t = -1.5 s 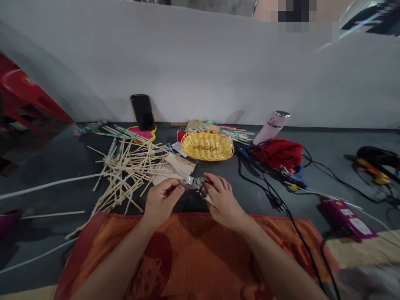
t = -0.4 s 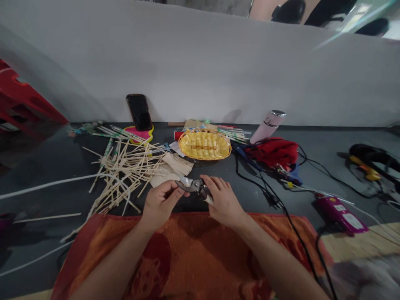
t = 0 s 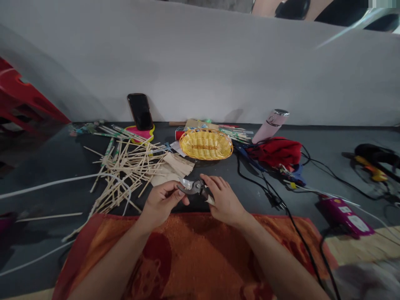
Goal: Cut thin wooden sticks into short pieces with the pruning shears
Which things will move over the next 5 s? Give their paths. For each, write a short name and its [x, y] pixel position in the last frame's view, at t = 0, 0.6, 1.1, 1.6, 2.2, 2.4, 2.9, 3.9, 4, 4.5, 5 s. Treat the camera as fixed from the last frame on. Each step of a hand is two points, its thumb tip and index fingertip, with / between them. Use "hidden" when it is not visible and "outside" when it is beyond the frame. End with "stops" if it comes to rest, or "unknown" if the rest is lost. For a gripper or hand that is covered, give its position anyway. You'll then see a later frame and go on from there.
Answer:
left hand: [185, 189]/[186, 196] [184, 187]/[185, 187] [183, 187]/[184, 191] [183, 188]/[185, 193] [183, 186]/[183, 188] [183, 187]/[184, 189] [182, 186]/[184, 190] [181, 187]/[182, 187] [181, 187]/[183, 188] [182, 186]/[183, 192] [185, 187]/[185, 193]

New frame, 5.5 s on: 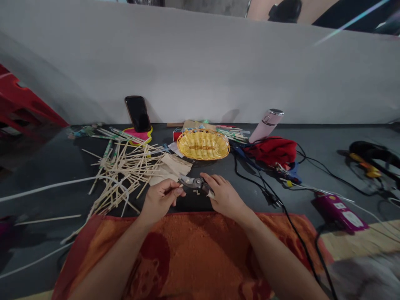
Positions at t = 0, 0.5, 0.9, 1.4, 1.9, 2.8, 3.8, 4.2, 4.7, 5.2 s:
pruning shears with red and white handles: [200, 184] [200, 185] [200, 185] [215, 175] [217, 177] stops
thin wooden stick: [177, 187] [177, 189] [176, 189] [181, 184] [193, 198] stops
left hand: [182, 189]/[180, 191] [181, 187]/[181, 193] [180, 186]/[180, 194] [181, 187]/[183, 189] [189, 199]/[192, 199] [191, 200]/[192, 203] [193, 198]/[196, 199] [191, 195]/[193, 197] [194, 198]/[195, 201] [192, 200]/[193, 200]
right hand: [213, 194]/[202, 175] [213, 194]/[201, 174] [213, 193]/[202, 177] [216, 180]/[218, 171] [200, 193]/[199, 206] [200, 196]/[198, 207] [198, 196]/[197, 208] [197, 200]/[198, 197] [200, 198]/[197, 197] [202, 200]/[199, 203]

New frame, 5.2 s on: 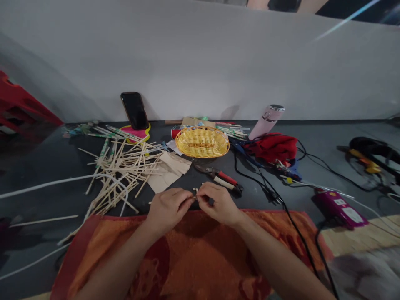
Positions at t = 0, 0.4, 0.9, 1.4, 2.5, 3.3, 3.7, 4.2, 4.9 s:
thin wooden stick: [191, 197] [190, 193] [190, 194] [190, 194] [191, 195] [191, 194] [191, 194] [191, 194] [186, 189]
left hand: [191, 199]/[192, 199] [191, 193]/[192, 197] [191, 195]/[194, 197] [192, 195]/[191, 197] [191, 195]/[192, 197] [190, 195]/[191, 196] [190, 195]/[191, 196] [190, 195]/[191, 197] [186, 191]/[185, 190]

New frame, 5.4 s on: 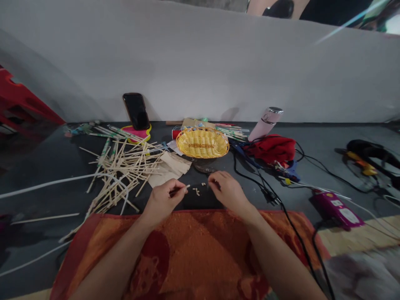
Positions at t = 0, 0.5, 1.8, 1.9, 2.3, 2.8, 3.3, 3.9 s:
pruning shears with red and white handles: [210, 172] [213, 173] [196, 180] [195, 181] [195, 182] [196, 184] [198, 181] [198, 181]
thin wooden stick: [186, 187] [184, 186] [169, 179] [170, 180] [172, 182] stops
left hand: [185, 190]/[185, 189] [183, 187]/[183, 187] [172, 179]/[173, 182] [174, 180]/[175, 183] [177, 182]/[180, 185] [179, 184]/[181, 186] [180, 184]/[178, 185] [178, 183]/[178, 188]
right hand: [213, 183]/[210, 183] [217, 179]/[218, 179] [214, 201]/[197, 186] [213, 201]/[196, 186] [212, 202]/[195, 186] [207, 197]/[199, 173] [210, 195]/[201, 173] [210, 194]/[200, 174]

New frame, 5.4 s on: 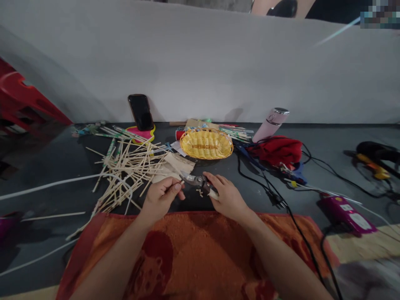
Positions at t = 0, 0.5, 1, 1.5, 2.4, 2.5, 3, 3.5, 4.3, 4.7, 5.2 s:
thin wooden stick: [179, 184] [179, 182] [179, 185] [180, 182] [180, 183] [180, 183] [179, 185] [179, 189] [178, 184] [178, 185] [172, 177]
left hand: [181, 184]/[183, 190] [182, 183]/[183, 185] [182, 186]/[185, 190] [182, 183]/[183, 183] [183, 182]/[184, 186] [185, 183]/[183, 184] [182, 185]/[178, 191] [183, 188]/[178, 193] [183, 184]/[180, 187] [182, 183]/[179, 189] [174, 176]/[175, 182]

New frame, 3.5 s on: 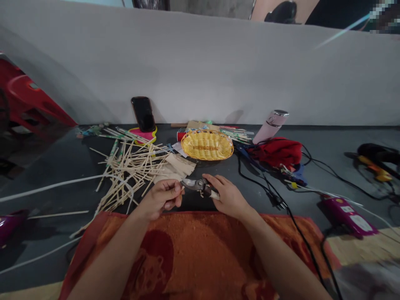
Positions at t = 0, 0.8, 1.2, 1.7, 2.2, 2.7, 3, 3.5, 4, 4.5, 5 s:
pruning shears with red and white handles: [202, 186] [203, 183] [203, 184] [205, 185] [222, 172] [222, 173] [227, 178] stops
thin wooden stick: [180, 189] [179, 184] [179, 185] [173, 177] [178, 181] [179, 184] [182, 184] [185, 183] [187, 186] [188, 188] [191, 190]
left hand: [184, 187]/[179, 193] [184, 184]/[181, 187] [183, 183]/[181, 189] [175, 176]/[176, 182] [183, 186]/[182, 176] [186, 193]/[185, 178] [185, 196]/[188, 181] [187, 183]/[192, 183] [188, 187]/[191, 183] [189, 189]/[191, 185] [191, 191]/[195, 189]
right hand: [215, 195]/[204, 176] [214, 194]/[205, 176] [216, 195]/[206, 178] [214, 193]/[207, 176] [222, 183]/[226, 169] [223, 181]/[224, 171] [214, 185]/[207, 181] [206, 191]/[204, 193] [209, 188]/[205, 188] [208, 192]/[201, 191] [204, 192]/[200, 192]

